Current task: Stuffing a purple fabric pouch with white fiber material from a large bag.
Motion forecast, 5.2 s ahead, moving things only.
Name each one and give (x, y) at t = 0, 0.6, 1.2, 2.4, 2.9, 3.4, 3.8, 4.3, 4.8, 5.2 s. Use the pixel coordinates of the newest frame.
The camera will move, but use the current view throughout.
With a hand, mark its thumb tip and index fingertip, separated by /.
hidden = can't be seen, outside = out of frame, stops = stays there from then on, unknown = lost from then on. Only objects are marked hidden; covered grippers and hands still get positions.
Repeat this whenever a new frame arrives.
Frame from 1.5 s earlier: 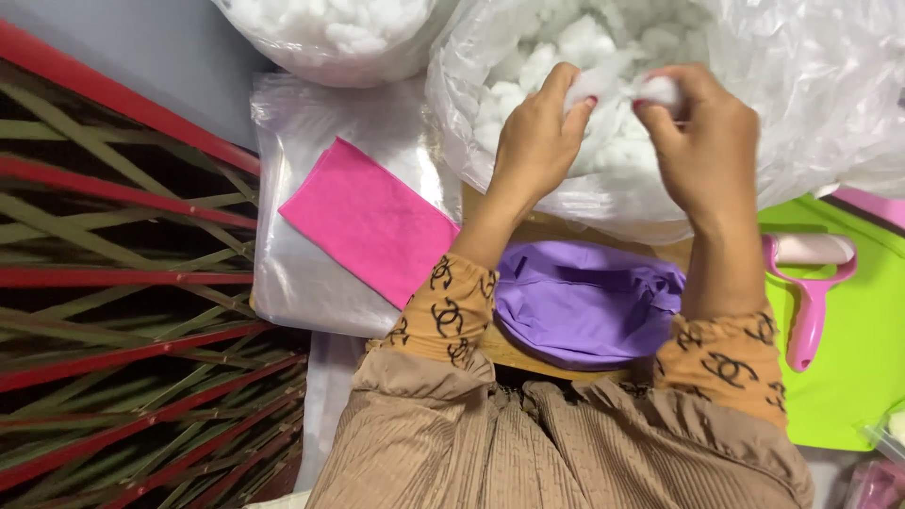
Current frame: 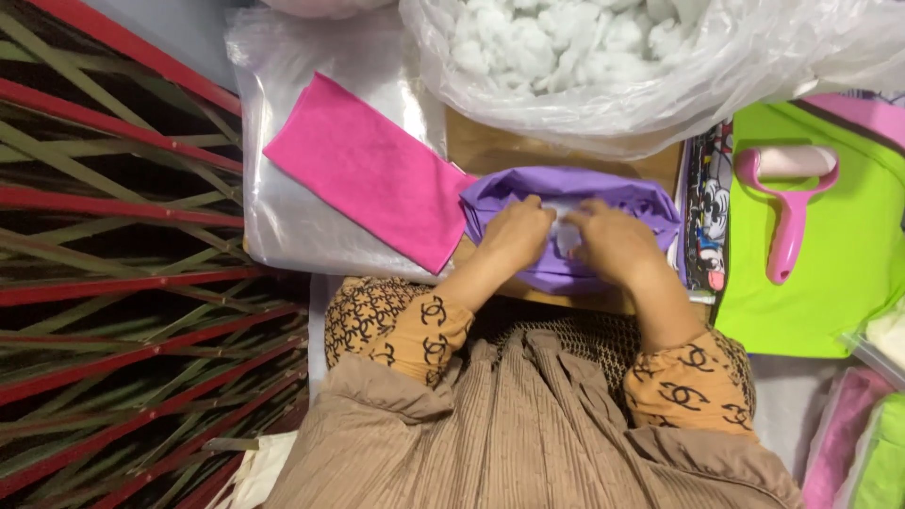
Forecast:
white fiber clump: hidden hidden (601, 1) (593, 213) (586, 211) (596, 218) (585, 217) (579, 224) (586, 230) (580, 234)
left hand: (540, 239)/(550, 222) (532, 22)/outside (564, 32)/(577, 12) (569, 229)/(577, 177) (556, 216)/(569, 198) (561, 208)/(560, 193) (571, 206)/(563, 198) (556, 213)/(555, 199) (561, 218)/(556, 192) (581, 214)/(576, 171)
right hand: (577, 259)/(570, 230) (548, 19)/outside (628, 21)/(633, 13) (617, 212)/(613, 188) (621, 213)/(623, 194) (652, 229)/(646, 212) (608, 239)/(614, 207) (635, 229)/(641, 210) (641, 233)/(641, 221) (573, 238)/(577, 199)

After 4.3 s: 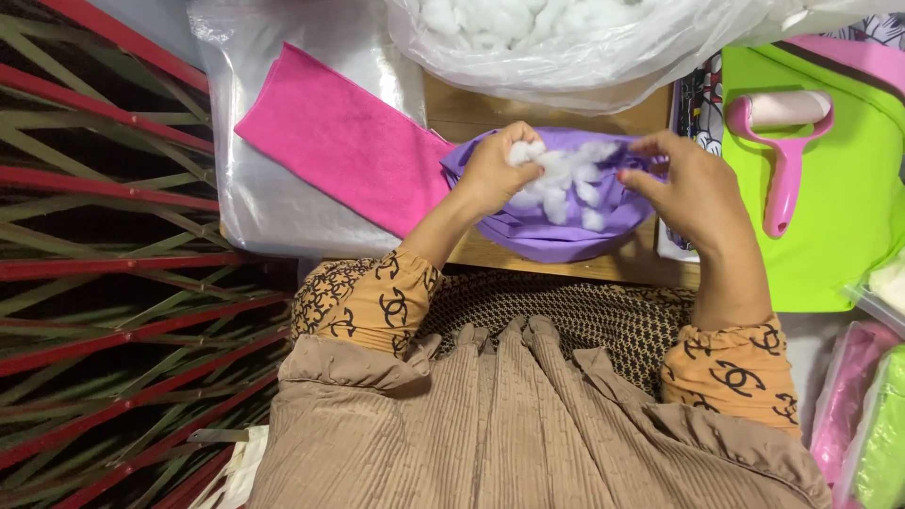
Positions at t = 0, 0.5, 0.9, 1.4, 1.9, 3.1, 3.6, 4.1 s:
white fiber clump: (561, 173) (568, 177) (561, 179) (575, 172) (578, 175) (579, 189) hidden hidden
white fiber clump: hidden hidden hidden hidden hidden outside (555, 150) (554, 152)
left hand: (540, 170)/(537, 154) (545, 174)/(538, 147) (563, 164)/(559, 123) (546, 211)/(547, 203) (559, 187)/(562, 167) (496, 41)/outside (550, 158)/(530, 103) (540, 163)/(542, 125)
right hand: (621, 178)/(628, 157) (629, 183)/(628, 170) (557, 191)/(559, 149) (588, 207)/(574, 179) (579, 188)/(572, 158) outside (574, 161)/(566, 116) (593, 140)/(590, 123)

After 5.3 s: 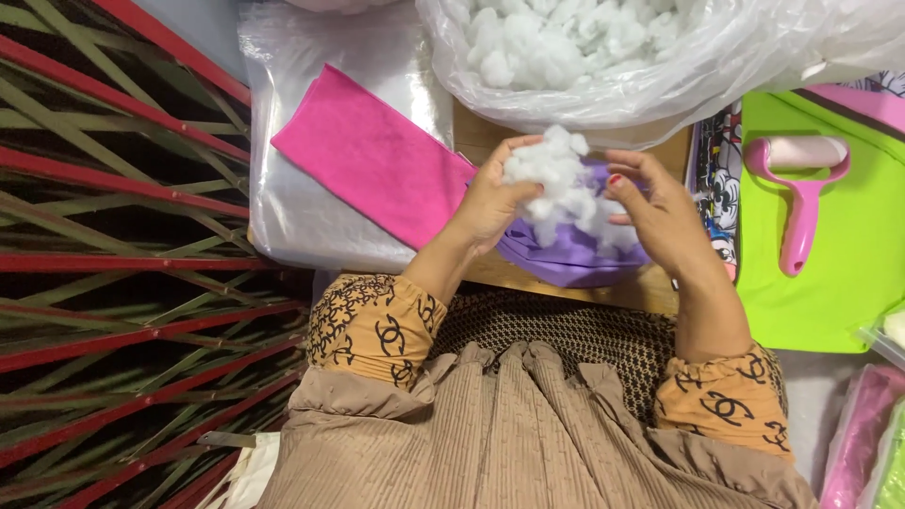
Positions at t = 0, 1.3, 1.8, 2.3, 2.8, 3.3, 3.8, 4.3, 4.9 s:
white fiber clump: (554, 178) (561, 207) (567, 204) (594, 184) (615, 185) (586, 214) (601, 217) (591, 215) (602, 213)
left hand: (547, 193)/(541, 139) (521, 206)/(546, 153) (562, 202)/(562, 176) (567, 192)/(555, 148) (537, 180)/(545, 173) (545, 250)/(554, 227) (587, 220)/(597, 190) (555, 246)/(572, 211) (595, 230)/(599, 168)
right hand: (605, 188)/(608, 155) (639, 211)/(633, 195) (578, 213)/(577, 184) (599, 196)/(607, 167) (652, 172)/(660, 142) (617, 245)/(608, 224) (592, 236)/(598, 201) (610, 235)/(601, 202) (608, 220)/(617, 187)

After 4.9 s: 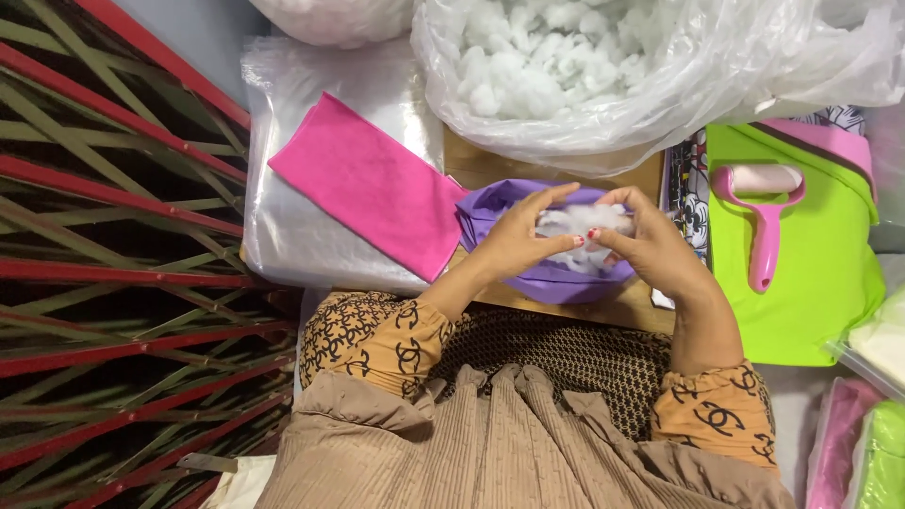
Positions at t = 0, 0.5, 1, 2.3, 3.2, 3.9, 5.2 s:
white fiber clump: (584, 229) (577, 232) (581, 230) (565, 236) (552, 239) (552, 239) hidden
white fiber clump: hidden hidden hidden hidden hidden (632, 102) (556, 218)
left hand: (578, 245)/(580, 188) (549, 227)/(557, 212) (505, 207)/(522, 208) (549, 259)/(552, 223) (495, 106)/(501, 76) (550, 100)/(547, 47) (535, 216)/(542, 185)
right hand: (590, 237)/(597, 207) (598, 221)/(608, 215) (662, 197)/(671, 196) (571, 257)/(578, 230) (520, 116)/(516, 68) (642, 137)/(652, 117) (610, 223)/(607, 190)

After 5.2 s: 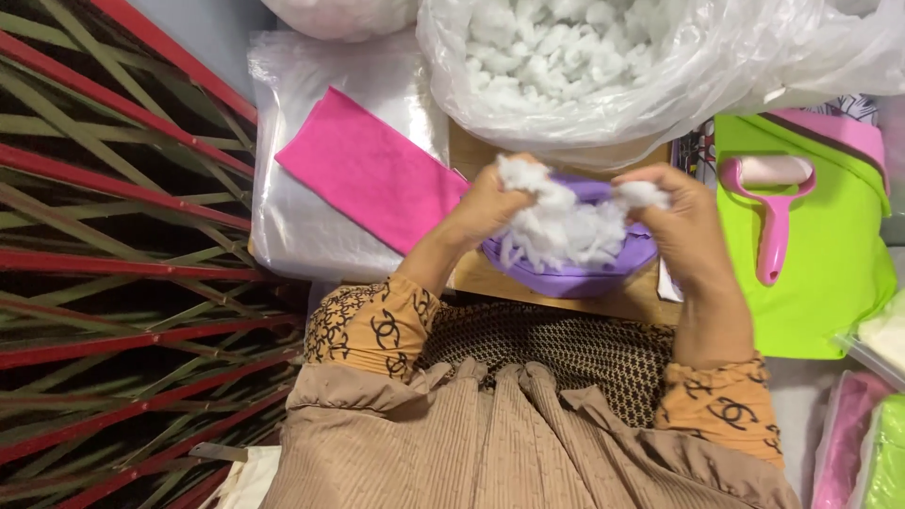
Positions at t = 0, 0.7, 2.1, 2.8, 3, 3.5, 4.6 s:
white fiber clump: (563, 209) (545, 215) (547, 199) (475, 157) (477, 169) (533, 199) (584, 218)
left hand: (542, 207)/(549, 176) (550, 214)/(550, 185) (552, 194)/(549, 171) (484, 160)/(475, 132) (494, 173)/(485, 141) (536, 221)/(532, 168) (553, 225)/(562, 198)
right hand: (617, 213)/(614, 180) (554, 255)/(568, 192) (587, 224)/(587, 208) (569, 213)/(567, 190) (519, 214)/(512, 202) (568, 192)/(569, 147) (622, 216)/(634, 207)

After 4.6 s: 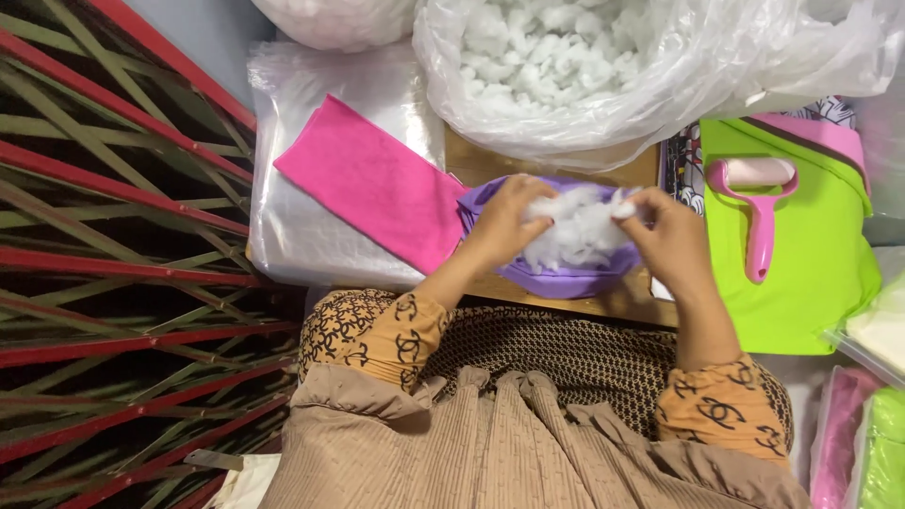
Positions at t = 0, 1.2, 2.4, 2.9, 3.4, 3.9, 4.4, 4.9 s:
white fiber clump: (577, 221) (542, 216) (554, 232) (549, 226) (560, 231) (556, 224) (572, 238) (586, 227)
left hand: (547, 228)/(555, 201) (512, 198)/(515, 180) (527, 246)/(542, 220) (501, 266)/(537, 202) (516, 213)/(519, 212) (527, 218)/(535, 203) (550, 240)/(560, 212) (587, 219)/(593, 197)
right hand: (613, 218)/(624, 209) (584, 228)/(582, 214) (587, 261)/(572, 248) (560, 259)/(551, 215) (591, 250)/(583, 225) (572, 243)/(564, 219) (601, 238)/(595, 225) (599, 223)/(604, 207)

